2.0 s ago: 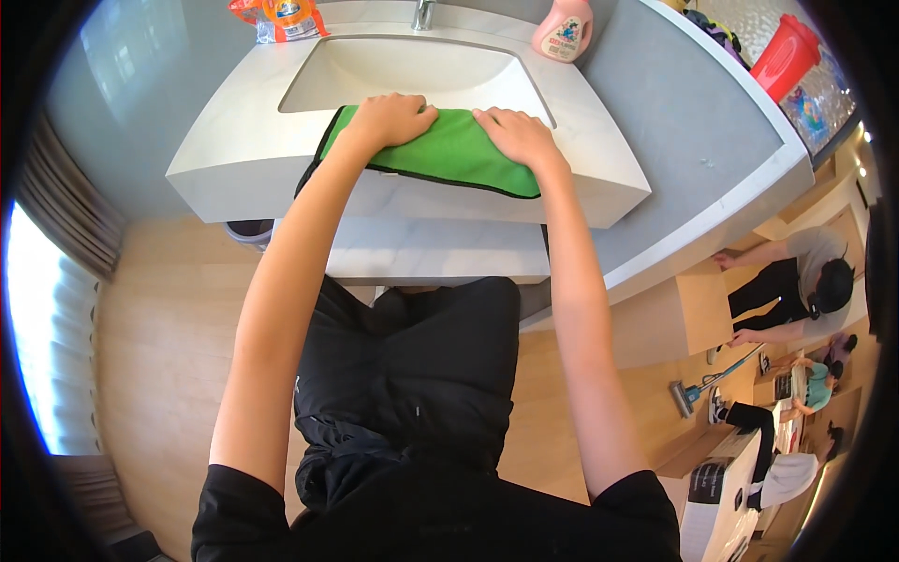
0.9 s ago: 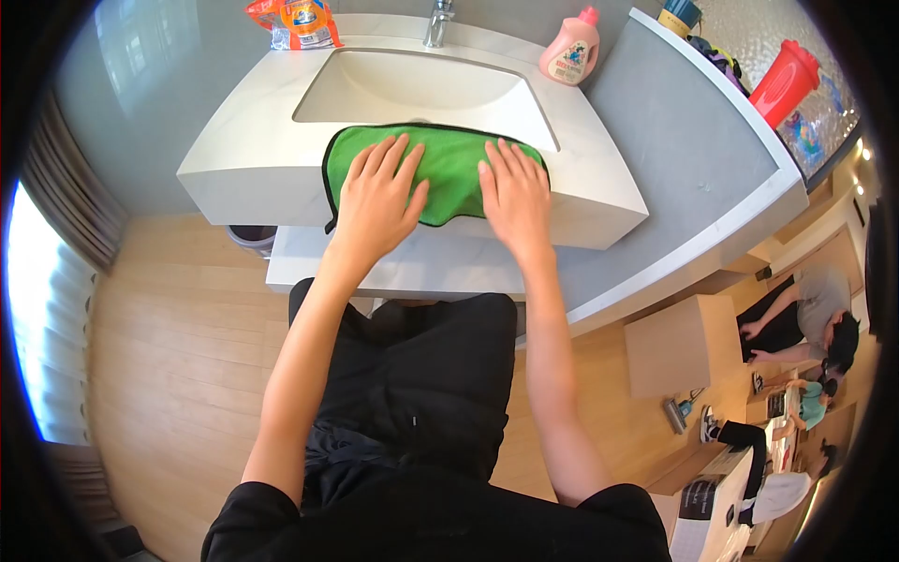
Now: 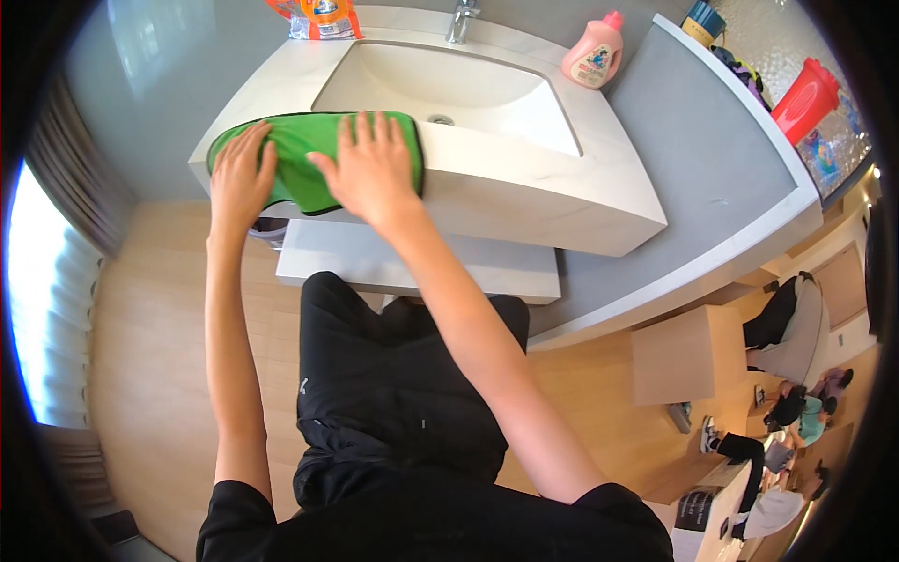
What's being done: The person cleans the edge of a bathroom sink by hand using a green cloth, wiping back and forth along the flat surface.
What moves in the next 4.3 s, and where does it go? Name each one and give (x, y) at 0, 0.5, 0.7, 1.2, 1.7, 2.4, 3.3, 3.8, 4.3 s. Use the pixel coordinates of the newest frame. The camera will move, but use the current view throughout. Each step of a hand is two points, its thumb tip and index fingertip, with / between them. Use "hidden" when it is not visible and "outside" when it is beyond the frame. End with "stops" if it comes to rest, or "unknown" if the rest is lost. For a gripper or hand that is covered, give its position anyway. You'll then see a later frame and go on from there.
green cloth with black trim: (309, 157) (274, 152) (274, 147) (303, 92) (298, 84) (312, 126) (519, 172) (426, 152) (430, 138)
left hand: (268, 144)/(266, 126) (241, 141)/(246, 118) (254, 127)/(259, 105) (294, 86)/(299, 75) (284, 88)/(290, 80) (294, 129)/(299, 118) (513, 154)/(498, 141) (403, 126)/(391, 121) (412, 107)/(401, 118)
right hand: (313, 154)/(351, 116) (282, 163)/(309, 120) (276, 178)/(300, 131) unknown

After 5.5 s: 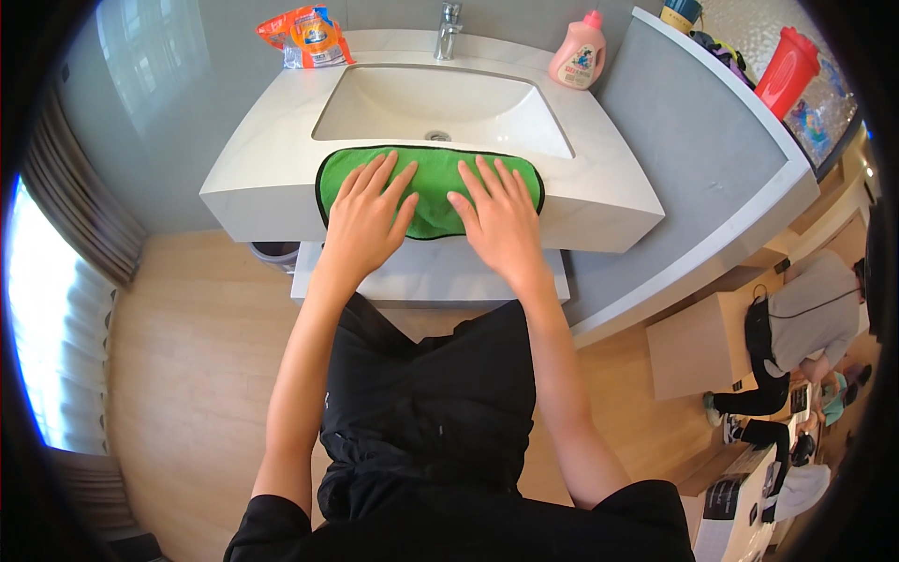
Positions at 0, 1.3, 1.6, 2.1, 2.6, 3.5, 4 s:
green cloth with black trim: (431, 188) (440, 173) (479, 178) (577, 195) (592, 167) (573, 138) (576, 152)
left hand: (410, 197)/(412, 164) (416, 155)/(414, 137) (465, 164)/(460, 141) (577, 193)/(572, 166) (600, 163)/(589, 140) (586, 134)/(573, 115) (581, 160)/(569, 139)
right hand: (453, 197)/(467, 167) (462, 152)/(471, 141) (506, 162)/(507, 143) (601, 181)/(601, 162) (604, 165)/(596, 144) (586, 135)/(576, 116) (580, 150)/(574, 128)

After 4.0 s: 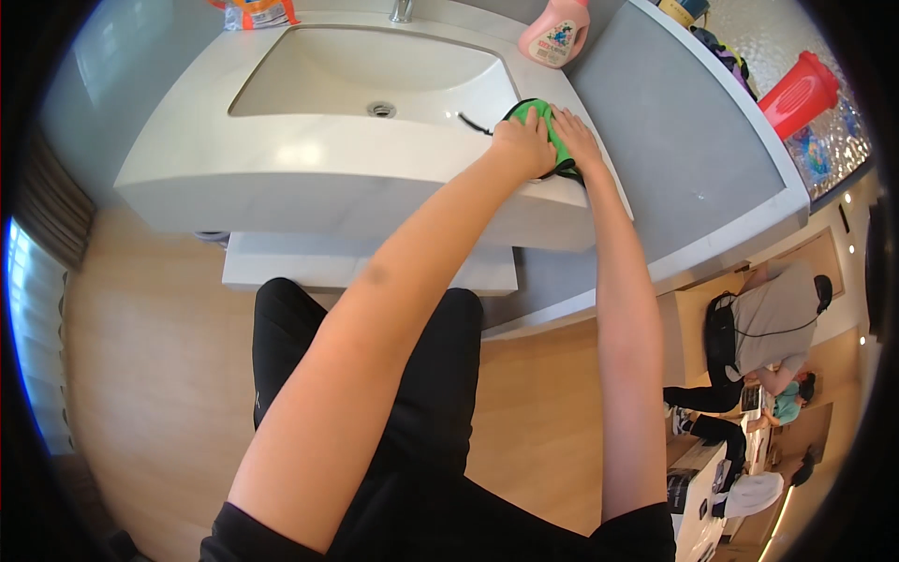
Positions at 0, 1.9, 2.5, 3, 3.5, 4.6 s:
green cloth with black trim: (545, 135) (328, 154) (392, 147) (383, 148) (377, 173) (380, 145)
left hand: (550, 145)/(538, 120) (331, 121)/(331, 106) (385, 109)/(370, 117) (378, 156)/(373, 124) (374, 181)/(370, 141) (358, 112)/(344, 121)
right hand: (549, 132)/(546, 108) (352, 111)/(370, 98) (434, 117)/(447, 136) (427, 157)/(440, 130) (409, 200)/(435, 160) (426, 114)/(436, 129)

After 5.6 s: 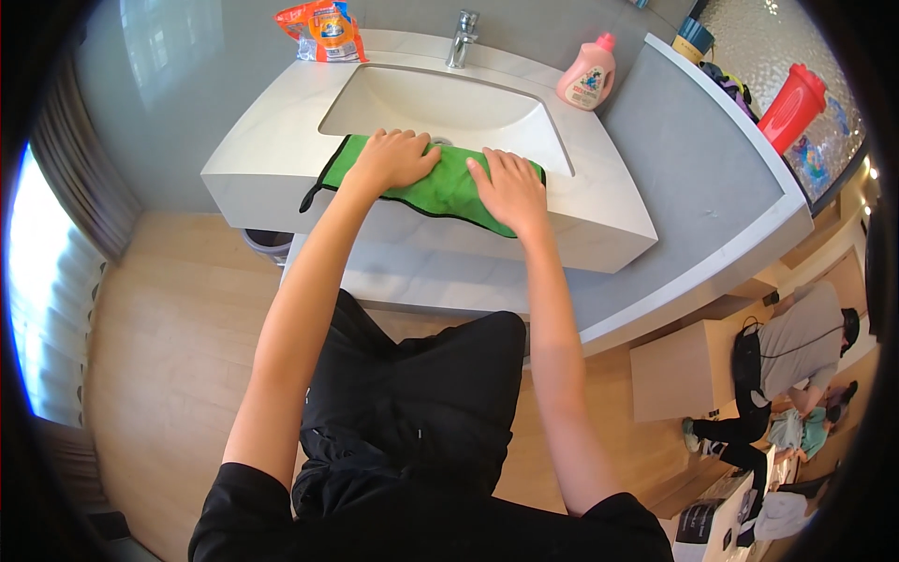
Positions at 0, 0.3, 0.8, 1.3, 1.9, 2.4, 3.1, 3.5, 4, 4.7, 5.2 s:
green cloth with black trim: (441, 180) (436, 167) (439, 167) (436, 173) (438, 178) (432, 157) (437, 177) (432, 191) (439, 179) (437, 168) (433, 187)
left hand: (435, 149)/(418, 148) (432, 138)/(416, 145) (424, 144)/(416, 149) (412, 191)/(420, 165) (432, 174)/(428, 145) (430, 133)/(423, 136) (419, 176)/(425, 147) (410, 211)/(418, 180) (437, 158)/(430, 143) (420, 147)/(416, 146) (396, 212)/(407, 183)
right hand: (475, 161)/(491, 148) (466, 145)/(478, 156) (479, 145)/(480, 154) (486, 182)/(489, 165) (458, 173)/(484, 152) (466, 134)/(480, 149) (473, 175)/(479, 157) (458, 220)/(483, 184) (464, 145)/(475, 143) (480, 152)/(481, 160) (471, 217)/(489, 189)

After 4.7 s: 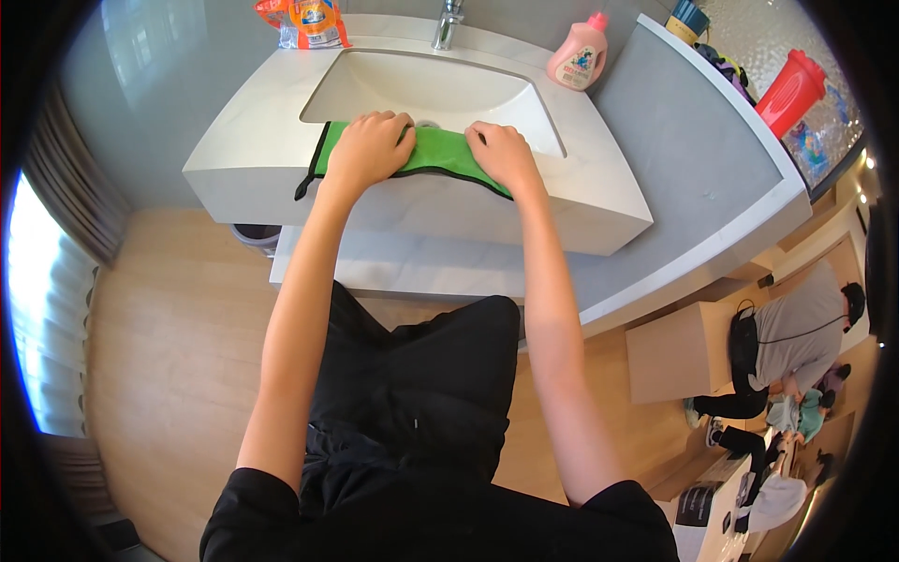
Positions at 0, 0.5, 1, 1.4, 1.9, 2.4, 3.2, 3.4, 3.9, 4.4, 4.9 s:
green cloth with black trim: (427, 152) (422, 172) (427, 164) (423, 141) (422, 156) (422, 168) (428, 143) (424, 144) (429, 154) (424, 174) (423, 166)
left hand: (408, 130)/(405, 130) (385, 199)/(395, 168) (412, 154)/(410, 130) (417, 121)/(401, 130) (403, 145)/(402, 125) (406, 190)/(404, 151) (426, 122)/(413, 127) (417, 121)/(407, 128) (406, 140)/(405, 133) (399, 213)/(404, 174) (415, 135)/(410, 112)
right hand: (470, 134)/(472, 142) (462, 201)/(481, 171) (443, 167)/(476, 141) (440, 122)/(455, 137) (454, 137)/(461, 144) (452, 187)/(468, 157) (457, 125)/(468, 137) (461, 124)/(469, 135) (470, 139)/(470, 145) (470, 201)/(480, 172) (442, 139)/(466, 125)

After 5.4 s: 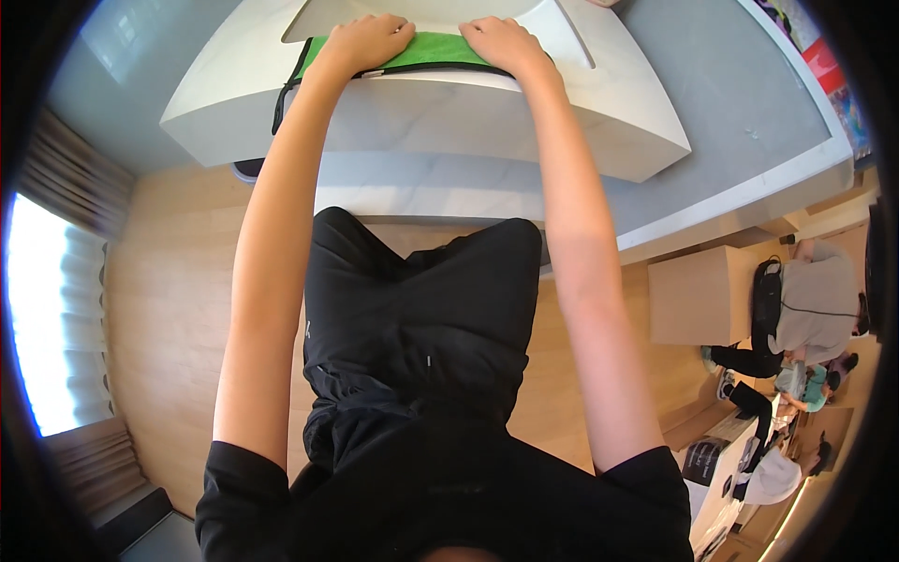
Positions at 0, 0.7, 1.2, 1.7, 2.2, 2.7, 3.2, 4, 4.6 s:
green cloth with black trim: (427, 51) (430, 72) (431, 76) (424, 46) (429, 64) (421, 92) (430, 77) (423, 74) (418, 98)
left hand: (407, 28)/(398, 35) (409, 94)/(410, 59) (407, 74)/(410, 46) (411, 36)/(405, 40) (402, 47)/(403, 30) (391, 116)/(398, 73) (416, 45)/(398, 42) (405, 50)/(405, 28) (404, 113)/(400, 71)
right hand: (463, 30)/(470, 39) (478, 84)/(488, 57) (455, 79)/(483, 51) (452, 22)/(473, 43) (469, 44)/(476, 44) (455, 110)/(481, 75) (457, 46)/(474, 31) (467, 49)/(473, 37) (447, 105)/(478, 67)

